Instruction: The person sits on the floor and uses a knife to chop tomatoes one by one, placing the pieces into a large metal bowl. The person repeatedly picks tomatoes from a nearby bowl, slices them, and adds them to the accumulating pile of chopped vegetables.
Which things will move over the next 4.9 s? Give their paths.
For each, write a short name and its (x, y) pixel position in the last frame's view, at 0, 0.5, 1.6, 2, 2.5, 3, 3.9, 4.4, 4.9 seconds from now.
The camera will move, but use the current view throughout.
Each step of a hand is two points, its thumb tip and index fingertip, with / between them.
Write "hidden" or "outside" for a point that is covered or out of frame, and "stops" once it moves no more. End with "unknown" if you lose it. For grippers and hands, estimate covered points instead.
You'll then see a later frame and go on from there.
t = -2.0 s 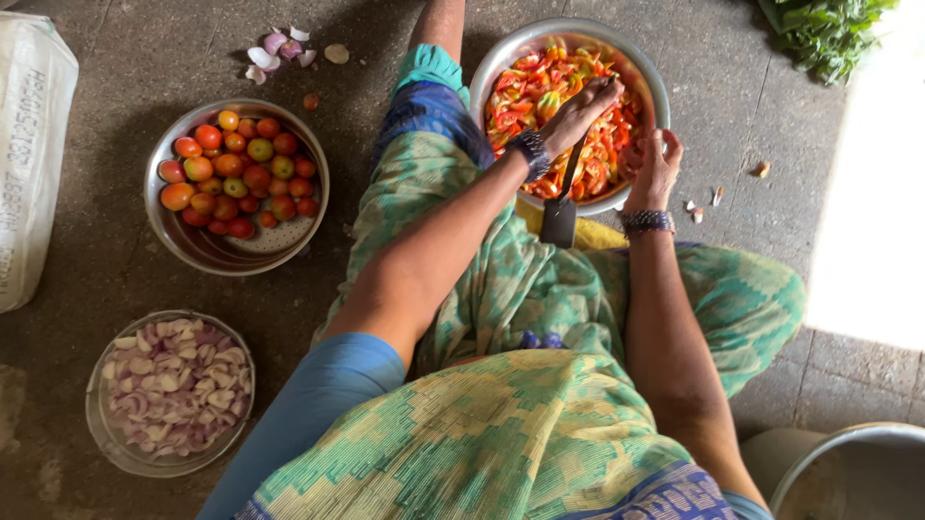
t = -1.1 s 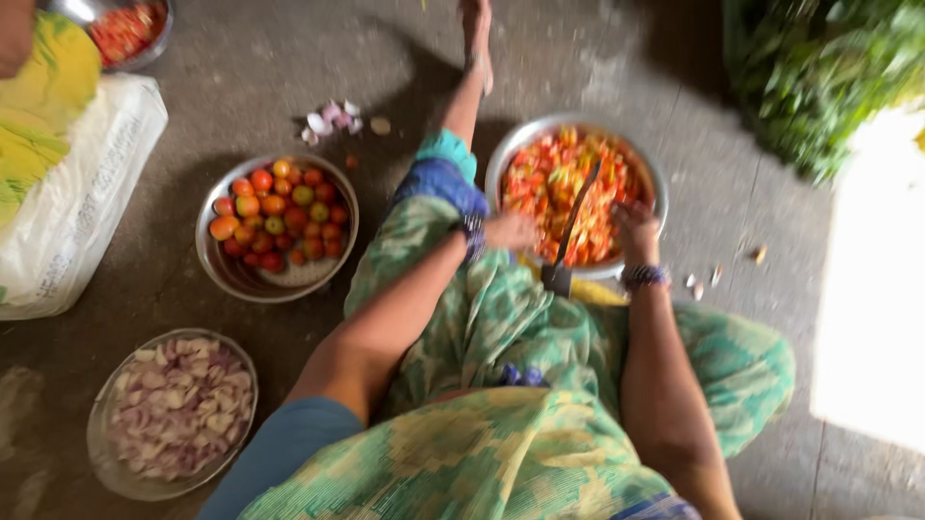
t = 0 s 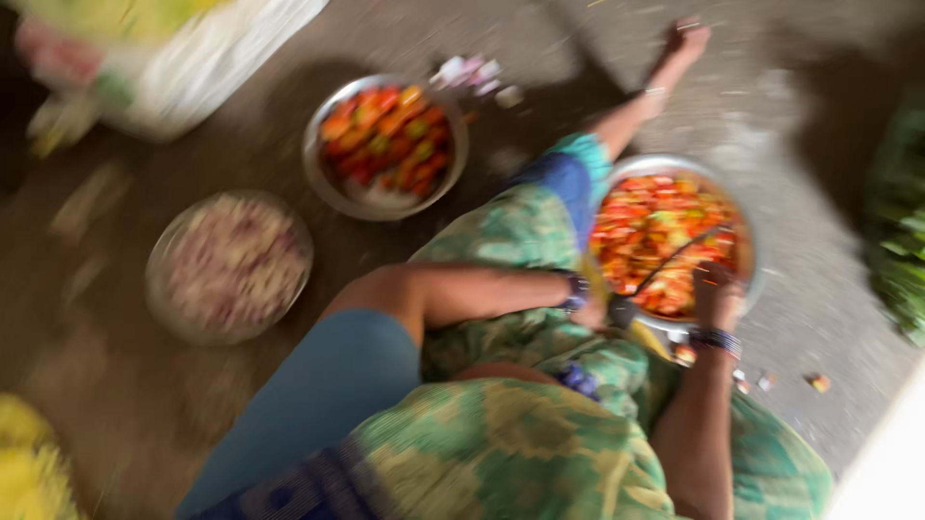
yellow-orange tomato: hidden hidden hidden hidden hidden (489, 156) (687, 225) (683, 257) (682, 263)
red tomato with a yellow-green top: hidden hidden hidden hidden hidden (516, 163) (728, 284) (656, 304) (656, 304)
left hand: (598, 326)/(604, 303) (502, 174)/(501, 157) (432, 139)/(437, 130) (429, 171)/(431, 159) (406, 194)/(403, 172) (512, 183)/(506, 150) (678, 227)/(694, 210) (681, 256)/(685, 242) (674, 259)/(677, 247)
right hand: (694, 265)/(699, 258) (694, 273)/(699, 266) (669, 306)/(679, 297) (673, 305)/(683, 295) (671, 299)/(679, 287) (672, 292)/(679, 280) (728, 281)/(740, 271) (689, 276)/(702, 251) (684, 276)/(692, 261)

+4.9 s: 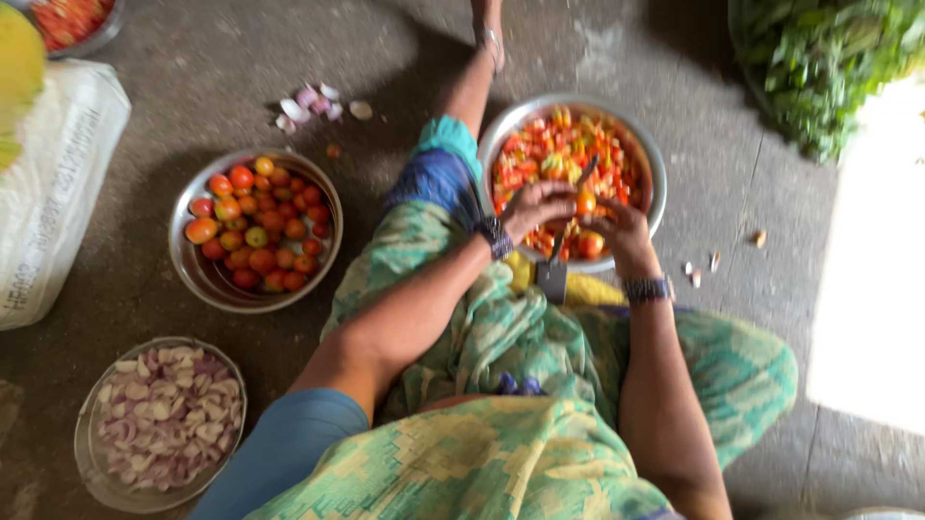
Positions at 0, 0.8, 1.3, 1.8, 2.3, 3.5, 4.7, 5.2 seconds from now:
yellow-orange tomato: (584, 204) (574, 193) (567, 186) (578, 199) (574, 205) (579, 193) (586, 187) hidden
left hand: (574, 205)/(575, 189) (560, 196)/(563, 190) (551, 178)/(571, 167) (571, 204)/(572, 196) (571, 204)/(560, 193) (571, 196)/(569, 188) (568, 189)/(572, 181) (551, 185)/(554, 173)
right hand: (589, 217)/(592, 198) (589, 210)/(594, 199) (607, 199)/(601, 196) (585, 210)/(587, 201) (586, 211)/(586, 204) (586, 200)/(590, 193) (583, 194)/(590, 183) (591, 187)/(599, 179)

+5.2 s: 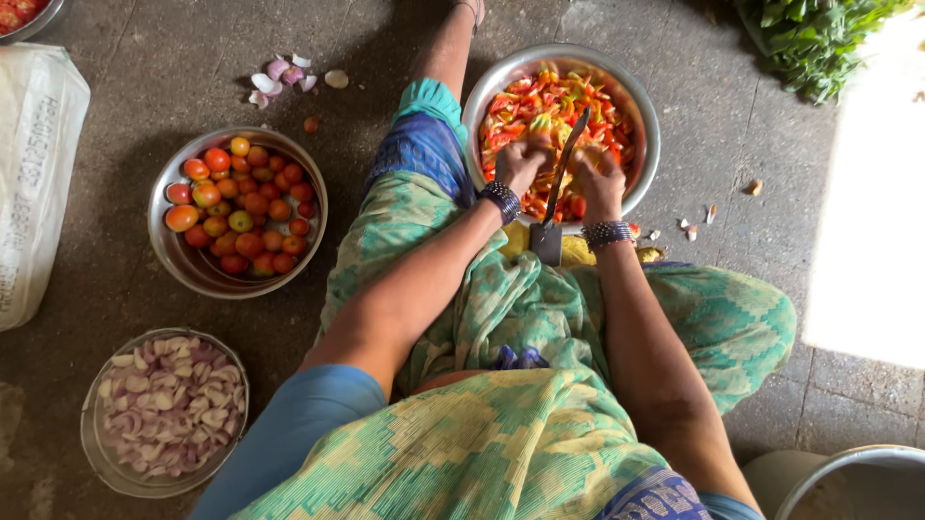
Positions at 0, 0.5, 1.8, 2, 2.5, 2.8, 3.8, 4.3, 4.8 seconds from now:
left hand: (542, 151)/(544, 139) (572, 199)/(576, 186) (560, 169)/(557, 159) (562, 164)/(560, 154) (560, 164)/(557, 154) (554, 160)/(558, 155) (554, 159)/(547, 162) (533, 159)/(520, 142) (542, 186)/(533, 179)
right hand: (583, 151)/(591, 142) (616, 169)/(606, 160) (578, 174)/(579, 162) (579, 168)/(582, 157) (574, 165)/(577, 154) (569, 165)/(572, 158) (572, 163)/(574, 156) (580, 179)/(603, 153) (570, 205)/(587, 190)

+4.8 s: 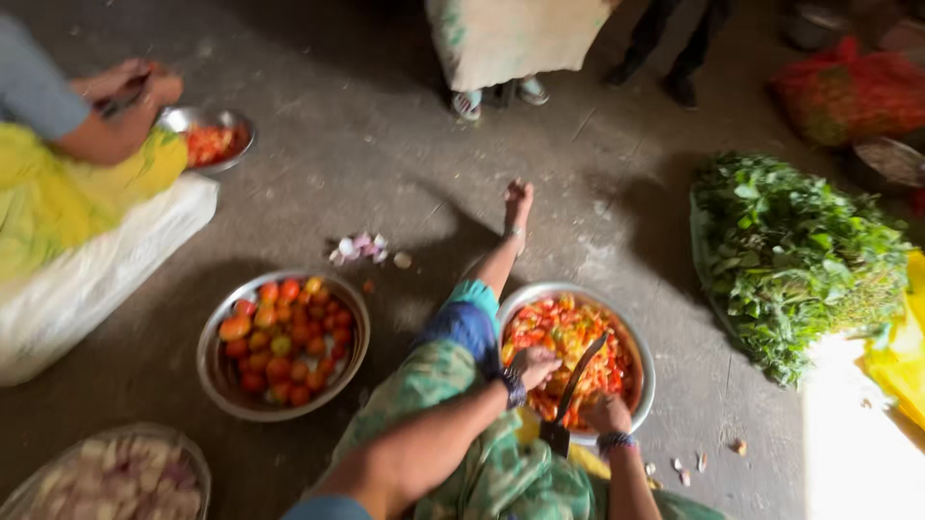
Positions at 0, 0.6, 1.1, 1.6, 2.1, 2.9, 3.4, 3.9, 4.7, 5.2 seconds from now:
red tomato with a yellow-green top: (596, 369) (600, 357) (600, 340) (604, 335) (599, 332) (598, 332) (593, 325) (581, 313) (589, 335) (583, 343)
left hand: (564, 346)/(555, 339) (591, 359)/(588, 351) (584, 347)/(587, 336) (585, 349)/(592, 327) (580, 341)/(583, 330) (588, 344)/(588, 329) (579, 332)/(579, 321) (557, 308)/(569, 308) (578, 334)/(580, 331) (575, 340)/(568, 330)
right hand: (584, 370)/(600, 360) (602, 369)/(604, 353) (601, 353)/(599, 338) (608, 346)/(600, 334) (599, 347)/(602, 332) (598, 344)/(600, 330) (595, 336)/(598, 323) (628, 341)/(619, 334) (595, 340)/(593, 336) (593, 347)/(592, 342)

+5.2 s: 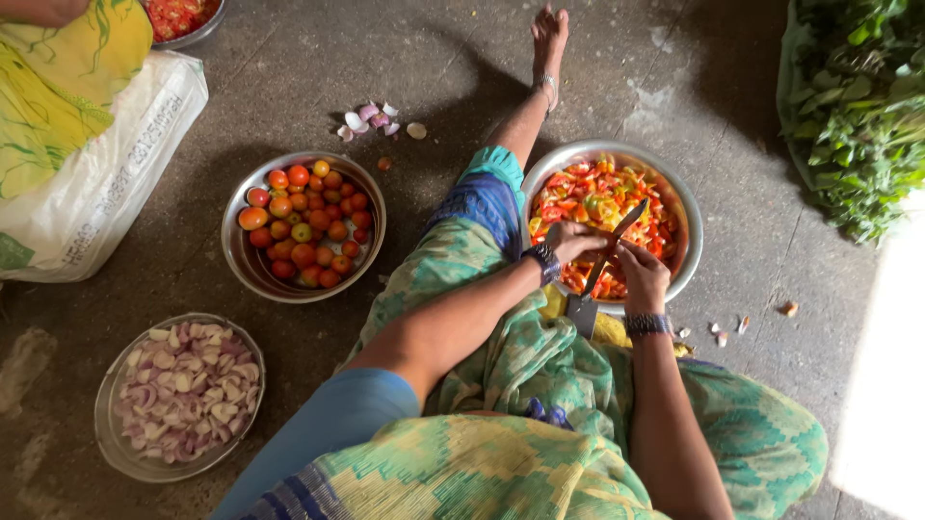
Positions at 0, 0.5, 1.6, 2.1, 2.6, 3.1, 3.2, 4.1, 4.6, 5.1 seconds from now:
red tomato with a yellow-green top: (610, 244) (613, 236) hidden (615, 232) (625, 224) (620, 225) (619, 226) (609, 229) (607, 226) (615, 220)
left hand: (603, 240)/(596, 229) (608, 233)/(605, 229) (603, 237)/(599, 239) (604, 233)/(605, 231) (614, 227)/(615, 221) (582, 215)/(576, 198) (580, 206)/(570, 184) (602, 235)/(604, 222) (600, 231)/(600, 218) (606, 227)/(609, 213)
right hand: (621, 248)/(621, 242) (621, 239)/(623, 232) (621, 242)/(623, 240) (619, 236)/(625, 230) (626, 231)/(635, 220) (648, 226)/(661, 214) (668, 226)/(681, 213) (619, 240)/(621, 230) (621, 236)/(625, 231) (625, 230)/(627, 222)

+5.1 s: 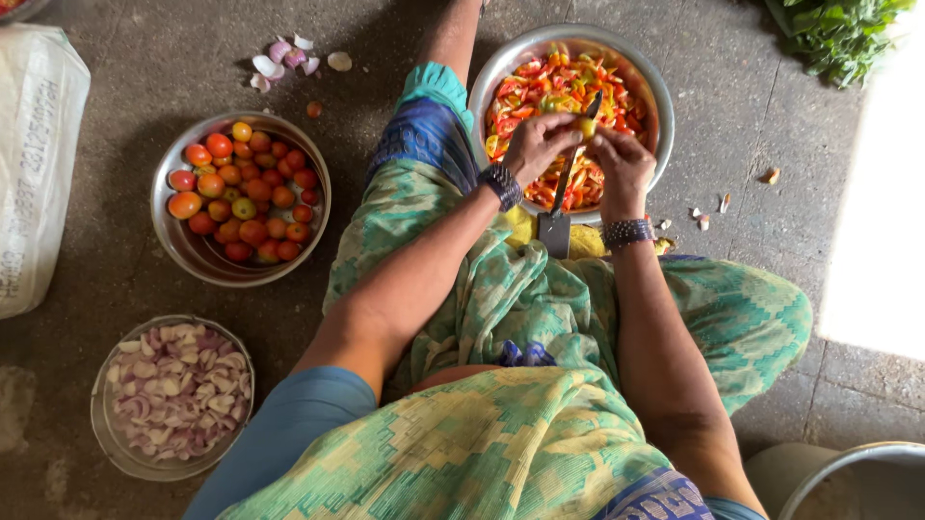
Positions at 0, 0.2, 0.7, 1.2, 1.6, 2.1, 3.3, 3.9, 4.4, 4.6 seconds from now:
left hand: (577, 137)/(579, 120) (578, 130)/(582, 115) (575, 134)/(578, 120) (561, 135)/(567, 128) (579, 135)/(582, 125) (568, 134)/(572, 127) (534, 111)/(526, 98) (478, 83)/(481, 82) (480, 84)/(486, 85) (488, 78)/(492, 79)
right hand: (597, 138)/(599, 128) (597, 137)/(600, 128) (592, 142)/(593, 131) (585, 139)/(586, 132) (594, 143)/(596, 134) (594, 140)/(594, 133) (589, 139)/(606, 109) (517, 139)/(532, 91) (579, 147)/(599, 106) (582, 168)/(597, 129)

